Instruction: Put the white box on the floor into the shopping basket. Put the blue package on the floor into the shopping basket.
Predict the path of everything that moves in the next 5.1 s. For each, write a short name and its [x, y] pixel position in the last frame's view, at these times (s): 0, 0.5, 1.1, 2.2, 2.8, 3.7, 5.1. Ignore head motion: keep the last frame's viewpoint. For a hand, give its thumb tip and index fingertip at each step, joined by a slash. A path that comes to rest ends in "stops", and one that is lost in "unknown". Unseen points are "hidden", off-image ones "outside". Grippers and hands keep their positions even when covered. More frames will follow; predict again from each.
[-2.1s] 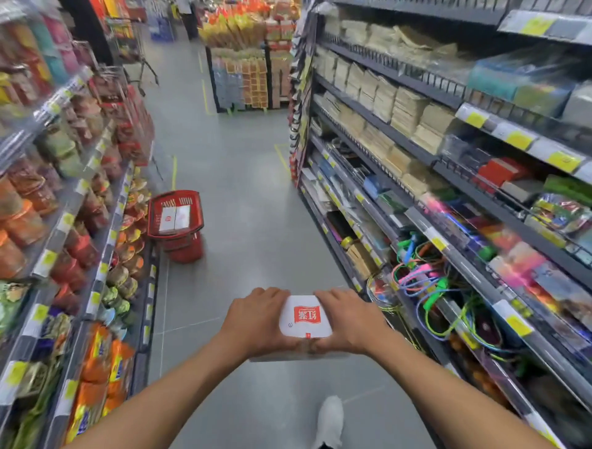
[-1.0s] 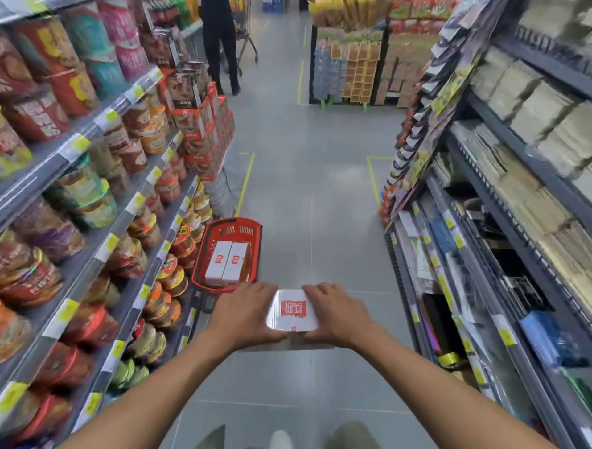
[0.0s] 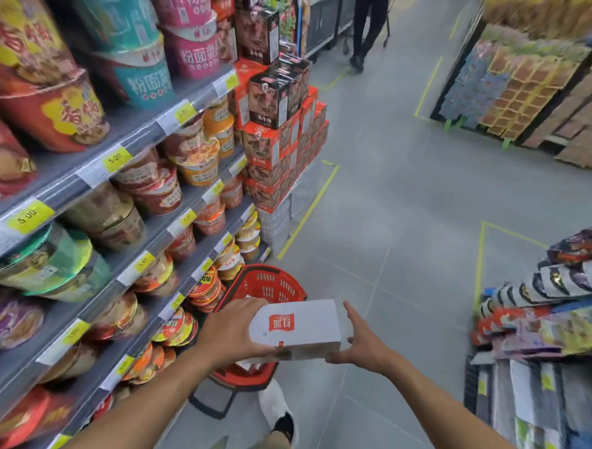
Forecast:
white box with red logo: [291, 329] [288, 273] [279, 271] [274, 279] [268, 273] [240, 244] hidden
left hand: [281, 345]/[271, 302] [276, 276]/[269, 249] [268, 274]/[270, 263] [267, 278]/[261, 275] [263, 275]/[251, 268] [213, 210]/[192, 182] unknown
right hand: [325, 360]/[345, 300] [318, 296]/[318, 263] [287, 276]/[297, 264] [274, 282]/[284, 277] [267, 265]/[276, 267] [230, 191]/[236, 157] unknown

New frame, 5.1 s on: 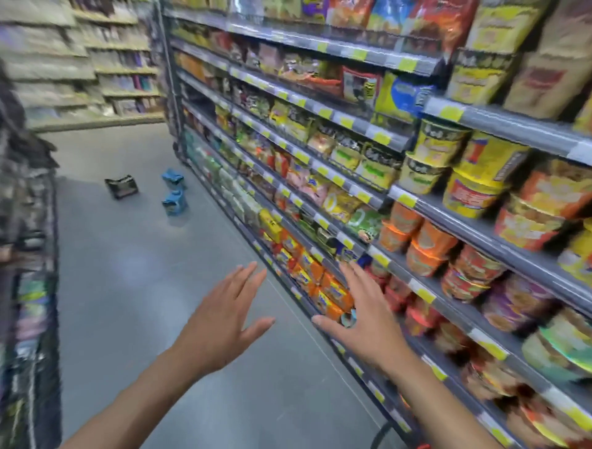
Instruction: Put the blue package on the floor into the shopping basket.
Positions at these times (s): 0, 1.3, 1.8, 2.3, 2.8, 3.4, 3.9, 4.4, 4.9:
left hand: [272, 315]/[263, 270] [168, 159]/[155, 150] [143, 133]/[133, 127] [147, 115]/[140, 109] [139, 104]/[131, 103] [134, 118]/[129, 117] [146, 166]/[144, 170] [152, 204]/[163, 203] [146, 194]/[154, 195]
right hand: [315, 315]/[340, 260] [195, 158]/[202, 140] [166, 125]/[174, 116] [164, 111]/[172, 105] [151, 97]/[156, 95] [141, 114]/[145, 110] [156, 162]/[160, 161] [162, 188]/[169, 196] [158, 180]/[164, 191]

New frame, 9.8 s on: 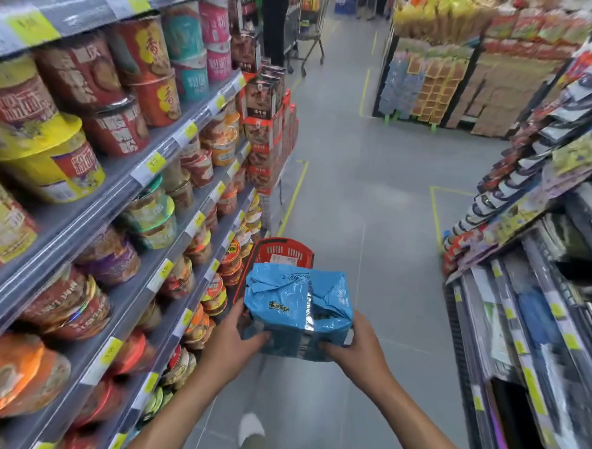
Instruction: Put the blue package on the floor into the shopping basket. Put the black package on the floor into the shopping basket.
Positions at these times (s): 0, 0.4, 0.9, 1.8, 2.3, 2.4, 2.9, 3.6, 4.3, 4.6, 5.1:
blue noodle package: [298, 309] [282, 267] [283, 255] [285, 253] [283, 238] [283, 235] [287, 245] [287, 245] hidden hidden hidden
left hand: [272, 336]/[260, 294] [253, 230]/[251, 239] [260, 233]/[262, 230] [274, 230]/[269, 232] [273, 211]/[270, 209] [272, 207]/[269, 204] [266, 171]/[262, 154] [237, 162]/[204, 130] unknown
right hand: [320, 346]/[325, 307] [300, 251]/[297, 253] [304, 231]/[298, 227] [294, 217]/[299, 233] [291, 202]/[298, 217] [288, 204]/[294, 213] [280, 155]/[290, 142] [247, 150]/[225, 117] unknown

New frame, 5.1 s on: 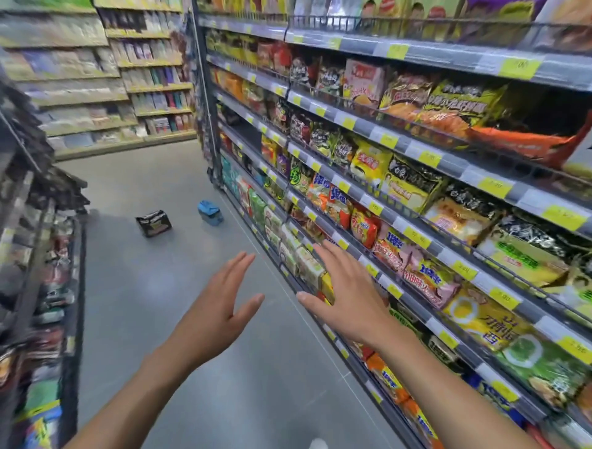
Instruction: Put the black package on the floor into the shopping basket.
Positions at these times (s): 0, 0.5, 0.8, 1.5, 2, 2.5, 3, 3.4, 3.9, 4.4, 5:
left hand: [261, 293]/[252, 253] [257, 219]/[242, 193] [219, 204]/[203, 184] [127, 174]/[115, 159] [120, 146]/[110, 135] [94, 138]/[83, 131] [84, 124]/[76, 119] [96, 124]/[89, 122] [117, 159]/[113, 158] [137, 206]/[130, 214] [141, 213]/[142, 216]
right hand: [299, 291]/[314, 241] [288, 205]/[291, 175] [247, 194]/[248, 168] [162, 164]/[169, 152] [153, 139]/[161, 133] [124, 129]/[130, 127] [111, 115]/[118, 114] [121, 121]/[127, 123] [129, 157]/[136, 158] [150, 205]/[160, 205] [152, 208]/[156, 214]

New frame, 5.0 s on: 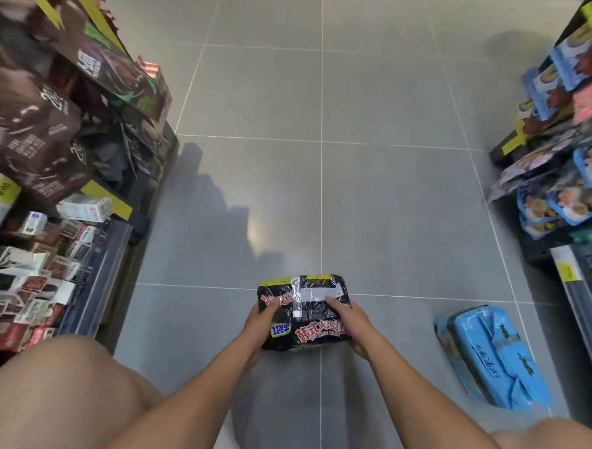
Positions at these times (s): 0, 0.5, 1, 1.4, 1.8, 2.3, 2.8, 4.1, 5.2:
black noodle package: [304, 312] [310, 304] outside hidden hidden hidden hidden hidden hidden
left hand: [281, 300]/[281, 304] [271, 280]/[272, 291] unknown
right hand: [321, 300]/[322, 305] [359, 292]/[350, 301] unknown

